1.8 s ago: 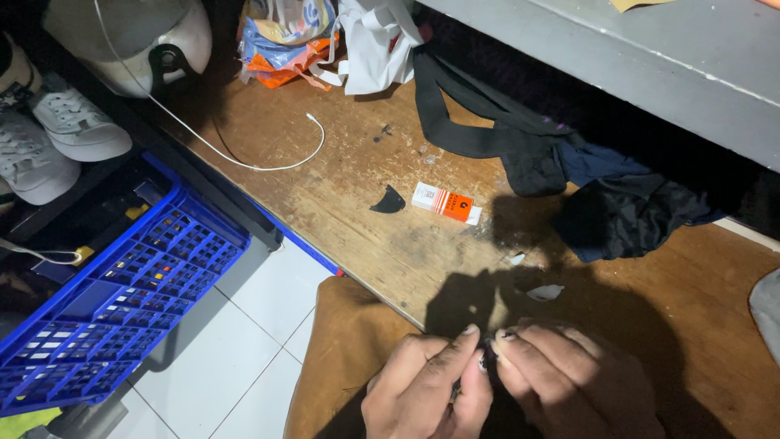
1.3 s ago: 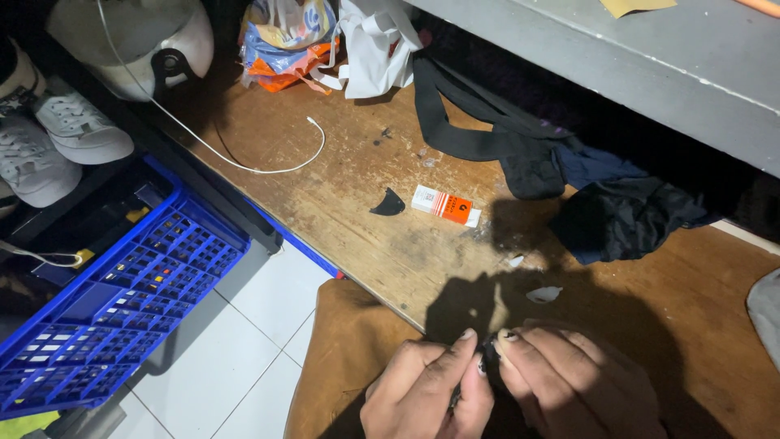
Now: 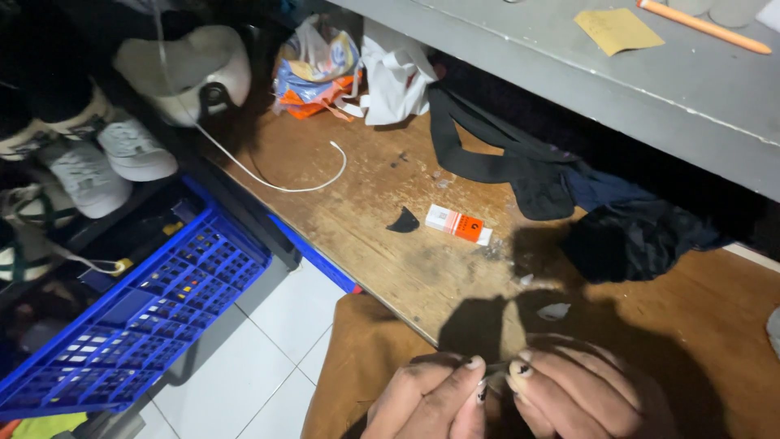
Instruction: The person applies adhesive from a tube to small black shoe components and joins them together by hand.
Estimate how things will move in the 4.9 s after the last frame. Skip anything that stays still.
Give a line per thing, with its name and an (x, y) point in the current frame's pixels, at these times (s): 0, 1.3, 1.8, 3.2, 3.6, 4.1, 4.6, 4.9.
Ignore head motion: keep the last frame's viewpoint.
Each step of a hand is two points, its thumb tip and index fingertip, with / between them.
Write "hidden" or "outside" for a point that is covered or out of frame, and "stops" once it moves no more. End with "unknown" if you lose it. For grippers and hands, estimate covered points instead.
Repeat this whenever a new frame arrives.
black triangular shoe piece: (496, 376) outside outside outside outside outside outside outside
left hand: (474, 382)/(486, 360) outside outside outside outside outside outside outside
right hand: (523, 390)/(519, 371) outside outside outside outside outside outside outside

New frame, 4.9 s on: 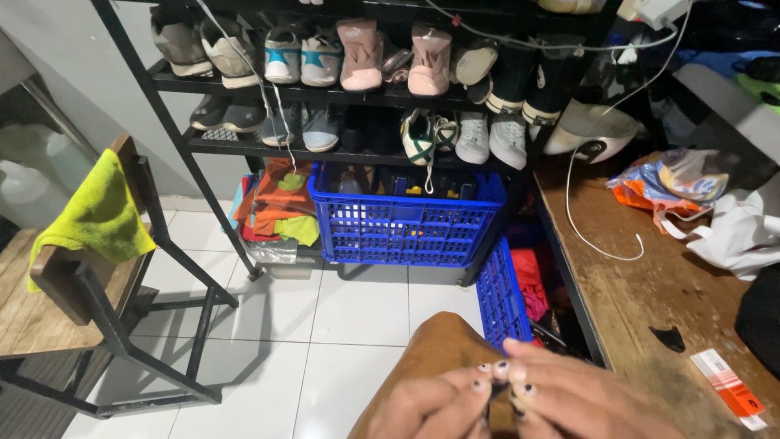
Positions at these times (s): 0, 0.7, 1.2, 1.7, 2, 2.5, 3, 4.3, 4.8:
black triangular shoe piece: (498, 390) (653, 419) (669, 406) stops
left hand: (471, 401)/(479, 393) (650, 413)/(661, 400) (656, 381)/(712, 400) outside outside outside outside outside outside
right hand: (526, 426)/(516, 386) outside outside outside outside outside outside outside outside

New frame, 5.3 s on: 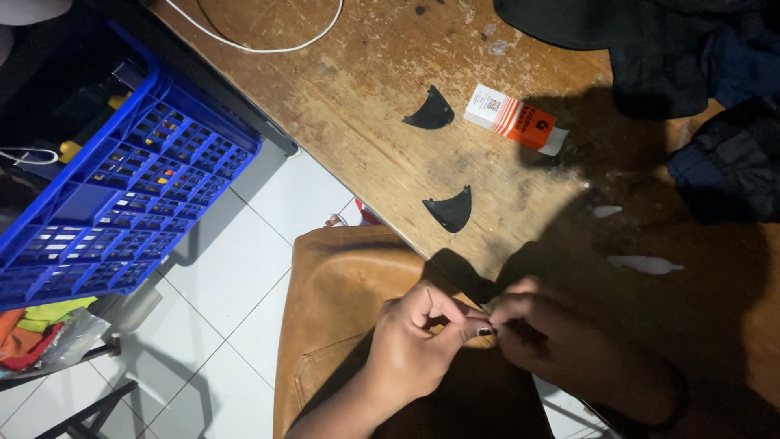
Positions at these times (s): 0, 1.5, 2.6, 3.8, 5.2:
tiny black plastic fragment: (484, 310) hidden outside outside (452, 349)
left hand: (484, 320)/(456, 322) (464, 312)/(464, 305) outside outside (436, 374)/(437, 363)
right hand: (503, 326)/(494, 329) (495, 317)/(478, 313) outside/(439, 436) outside (477, 354)/(468, 340)

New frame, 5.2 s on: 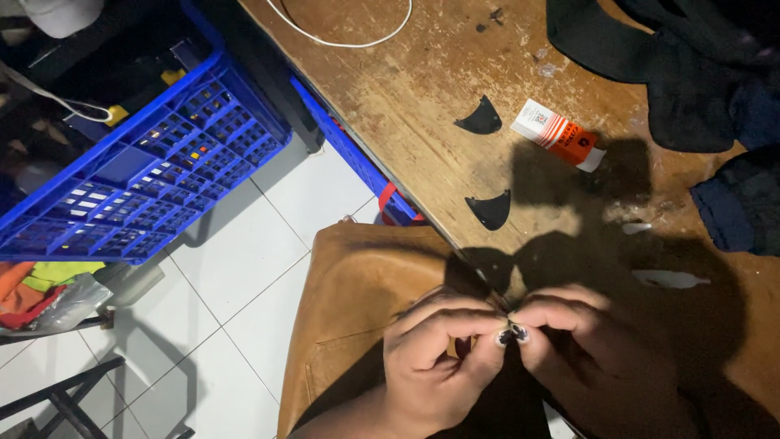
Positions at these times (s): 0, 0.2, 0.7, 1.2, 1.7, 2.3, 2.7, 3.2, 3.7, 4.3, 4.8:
black triangular shoe piece: (490, 210) (490, 210) (490, 210) (490, 210) (494, 209) (495, 217) (497, 210) (499, 206) (501, 206) (501, 204) (506, 199)
left hand: (503, 332)/(502, 324) (509, 320)/(508, 312) (465, 228)/(464, 215) (485, 229)/(484, 185) (488, 227)/(493, 208) (487, 228)/(497, 210) (488, 229)/(495, 207) (488, 228)/(494, 204) (488, 227)/(496, 203) (490, 218)/(498, 217) (486, 208)/(496, 209)
right hand: (525, 330)/(516, 317) (527, 325)/(521, 312) (546, 228)/(534, 234) (513, 217)/(515, 230) (520, 228)/(508, 229) (517, 227)/(519, 234) (525, 228)/(527, 238) (526, 227)/(491, 218) (522, 233)/(493, 227) (524, 214)/(509, 220) (528, 224)/(519, 220)

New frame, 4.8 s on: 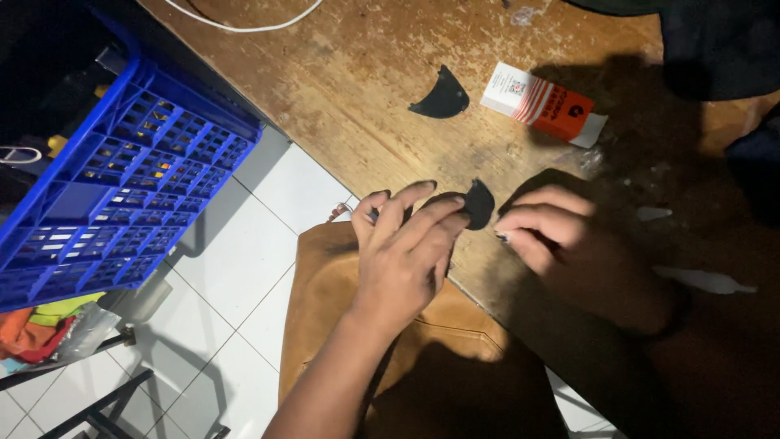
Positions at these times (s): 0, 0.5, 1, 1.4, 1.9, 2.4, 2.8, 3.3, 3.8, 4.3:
black triangular shoe piece: (478, 205) outside outside outside outside outside outside outside outside outside
left hand: (451, 224)/(465, 223) outside unknown
right hand: (510, 231)/(499, 226) (492, 432)/(488, 418) outside outside outside outside outside outside outside outside

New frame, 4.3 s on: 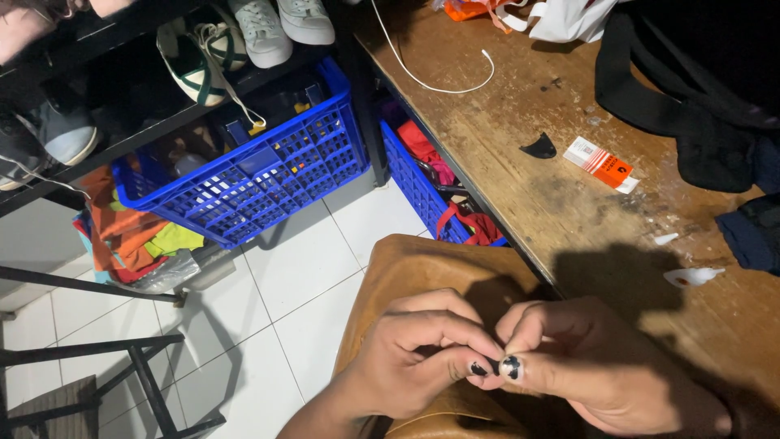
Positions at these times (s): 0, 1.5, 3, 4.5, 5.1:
black triangular shoe piece: (494, 365) (517, 369) hidden hidden hidden
left hand: (486, 358)/(498, 352) (505, 358)/(518, 355) (515, 362)/(524, 359) (520, 364)/(530, 358) (521, 362)/(527, 353)
right hand: (504, 370)/(520, 380) (526, 366)/(527, 380) (528, 376)/(550, 386) (533, 378)/(535, 386) (540, 367)/(537, 380)

